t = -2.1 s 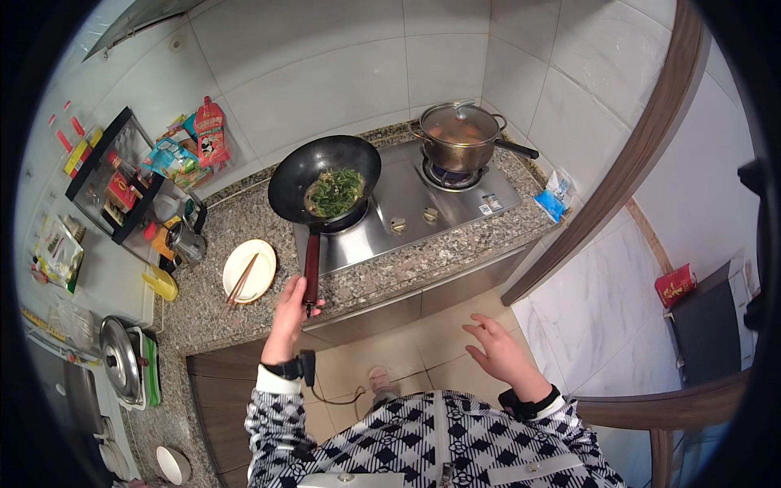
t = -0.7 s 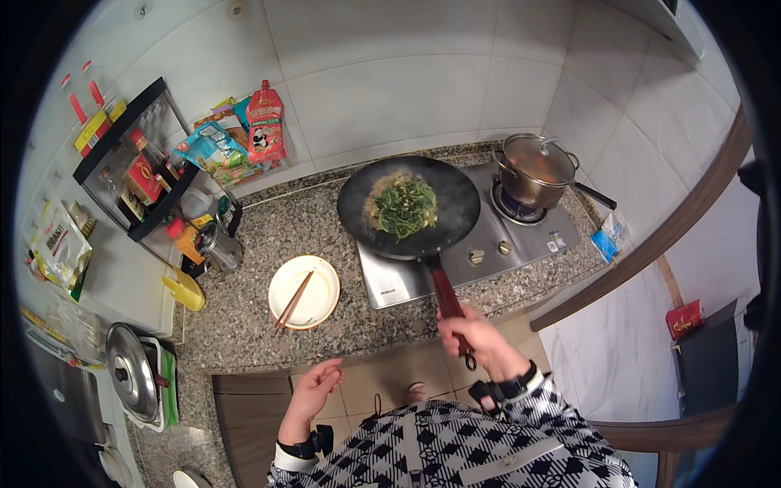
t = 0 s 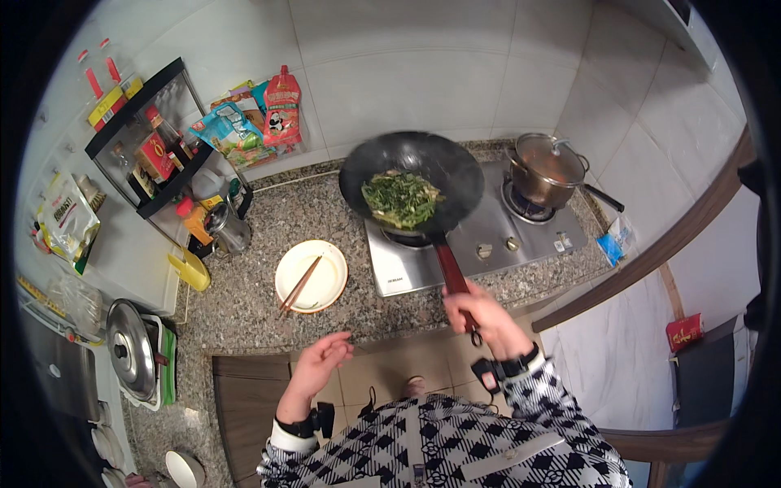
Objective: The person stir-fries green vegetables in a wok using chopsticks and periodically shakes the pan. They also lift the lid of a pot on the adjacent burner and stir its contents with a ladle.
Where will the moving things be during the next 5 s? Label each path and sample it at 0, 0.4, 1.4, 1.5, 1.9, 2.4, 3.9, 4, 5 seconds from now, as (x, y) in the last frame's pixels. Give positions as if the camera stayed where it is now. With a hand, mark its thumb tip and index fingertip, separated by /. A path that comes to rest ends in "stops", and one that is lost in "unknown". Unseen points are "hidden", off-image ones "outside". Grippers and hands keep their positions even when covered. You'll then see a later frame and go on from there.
black wok with red handle: (411, 185) (406, 174) (413, 197) (412, 210) (419, 212) (406, 207) (423, 202) (421, 202) (417, 197)
left hand: (343, 351)/(347, 338) (355, 344)/(361, 333) (352, 345)/(359, 332) (347, 350)/(353, 337) (340, 357)/(346, 343) (338, 358)/(344, 345) (357, 360)/(363, 345) (357, 361)/(363, 347) (374, 355)/(382, 344)
right hand: (448, 305)/(447, 294) (441, 290)/(442, 280) (449, 307)/(449, 298) (455, 321)/(454, 312) (458, 322)/(457, 313) (460, 321)/(457, 311) (463, 312)/(461, 302) (463, 311)/(461, 302) (439, 293)/(437, 291)

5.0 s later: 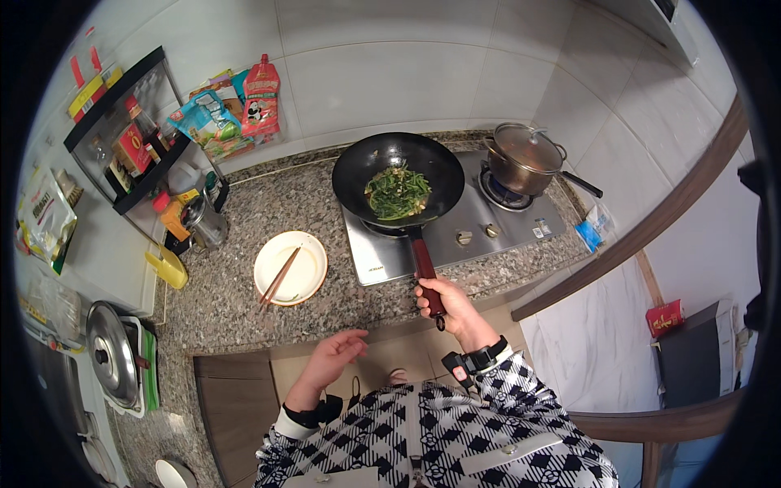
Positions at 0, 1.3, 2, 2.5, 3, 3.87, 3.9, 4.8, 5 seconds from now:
left hand: (359, 346)/(366, 333) (432, 275)/(436, 283) (432, 276)/(435, 282) (431, 275)/(433, 283) (429, 275)/(432, 286) (426, 273)/(429, 288) (426, 273)/(429, 288) (315, 347)/(323, 342) (300, 366)/(306, 361)
right hand: (422, 279)/(420, 277) (430, 292)/(432, 272) (432, 297)/(434, 277) (431, 297)/(430, 281) (430, 297)/(424, 286) (432, 302)/(428, 292) (432, 302)/(427, 292) (406, 275)/(403, 273) (409, 277)/(408, 277)

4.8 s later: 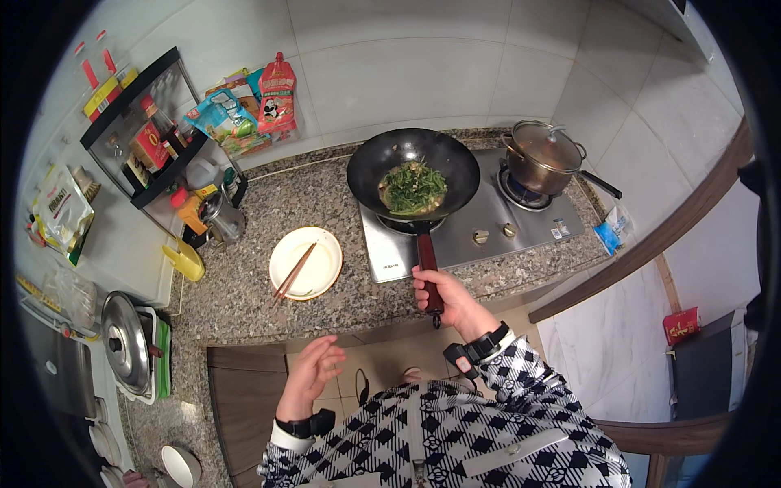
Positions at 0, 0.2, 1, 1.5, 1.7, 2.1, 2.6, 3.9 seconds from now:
black wok with red handle: (412, 178) (413, 181) (416, 182) (418, 180) (418, 180) (418, 180) (417, 181) (431, 199)
left hand: (325, 342)/(334, 337) (310, 360)/(316, 356) (347, 380)/(352, 374) (402, 357)/(406, 358) (396, 303)/(414, 308) (408, 325)/(425, 321) (339, 400)/(341, 391) (293, 364)/(299, 357)
right hand: (418, 273)/(416, 271) (421, 275)/(421, 276) (434, 275)/(421, 283) (529, 366)/(523, 359) (574, 382)/(569, 378) (561, 333)/(549, 330) (425, 277)/(430, 283) (481, 315)/(479, 306)

